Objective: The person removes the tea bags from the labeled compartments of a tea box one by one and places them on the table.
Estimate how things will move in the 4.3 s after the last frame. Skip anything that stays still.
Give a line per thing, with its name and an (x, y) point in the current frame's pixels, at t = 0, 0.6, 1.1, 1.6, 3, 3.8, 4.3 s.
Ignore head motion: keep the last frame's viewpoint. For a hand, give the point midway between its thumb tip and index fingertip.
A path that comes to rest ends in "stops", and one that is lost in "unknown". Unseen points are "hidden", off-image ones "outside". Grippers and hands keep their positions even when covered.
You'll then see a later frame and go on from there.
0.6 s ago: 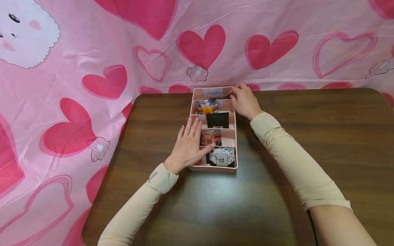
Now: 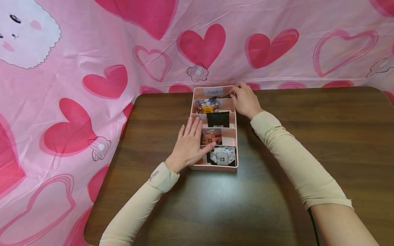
dark tea bag with pale green label: (224, 96) (223, 93) (225, 90) (230, 86) (251, 106) (247, 114) (246, 114)
right hand: (231, 94) (233, 86) (237, 80) (242, 75) (262, 94) (256, 102) (256, 103)

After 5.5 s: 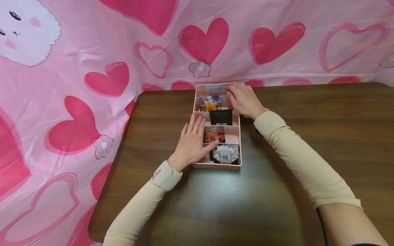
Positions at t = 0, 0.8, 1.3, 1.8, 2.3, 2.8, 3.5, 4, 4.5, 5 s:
right hand: (227, 90) (221, 97) (221, 97) (221, 96) (219, 95) (219, 95) (227, 94) (224, 94) (228, 88) (230, 85)

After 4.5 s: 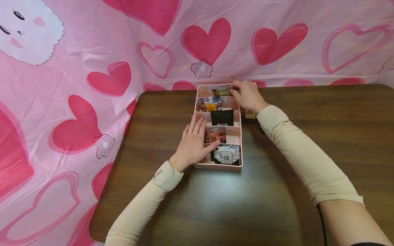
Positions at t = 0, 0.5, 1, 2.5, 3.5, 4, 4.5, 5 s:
dark tea bag with pale green label: (222, 92) (224, 91) (225, 89) (245, 88) (271, 96) (279, 104) (281, 111) (280, 113)
right hand: (230, 89) (232, 86) (233, 83) (253, 77) (280, 84) (287, 92) (290, 99) (290, 100)

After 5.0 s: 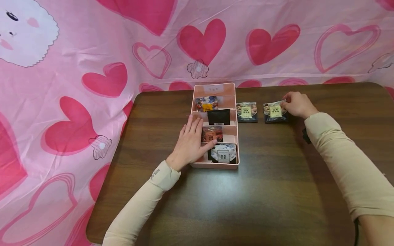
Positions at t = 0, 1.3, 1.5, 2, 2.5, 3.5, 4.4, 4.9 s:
right hand: (284, 100) (284, 104) (284, 105) (284, 104) (266, 93) (214, 101) (213, 104) (212, 107)

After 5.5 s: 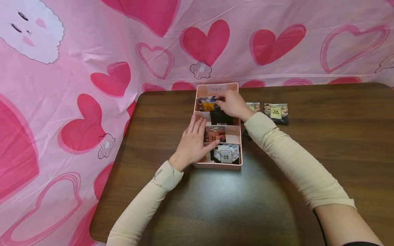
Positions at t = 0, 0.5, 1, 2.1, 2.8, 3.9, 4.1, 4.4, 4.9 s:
dark tea bag with orange-yellow label: (209, 105) (213, 100) (214, 96) (238, 88) (252, 91) (262, 113) (260, 117) (257, 123) (253, 134)
right hand: (215, 101) (221, 92) (224, 88) (250, 77) (265, 78) (273, 101) (270, 106) (266, 113) (261, 124)

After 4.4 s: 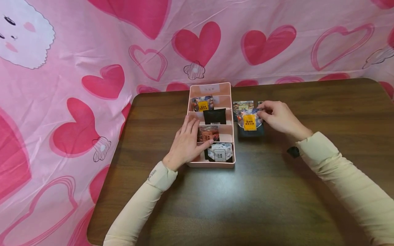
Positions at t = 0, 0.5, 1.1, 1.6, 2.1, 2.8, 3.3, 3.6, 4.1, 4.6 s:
dark tea bag with orange-yellow label: (250, 123) (246, 134) (246, 137) stops
right hand: (258, 112) (254, 124) (254, 128) (255, 128) (255, 128) (258, 125) (257, 121) (249, 114) (230, 104) (215, 96)

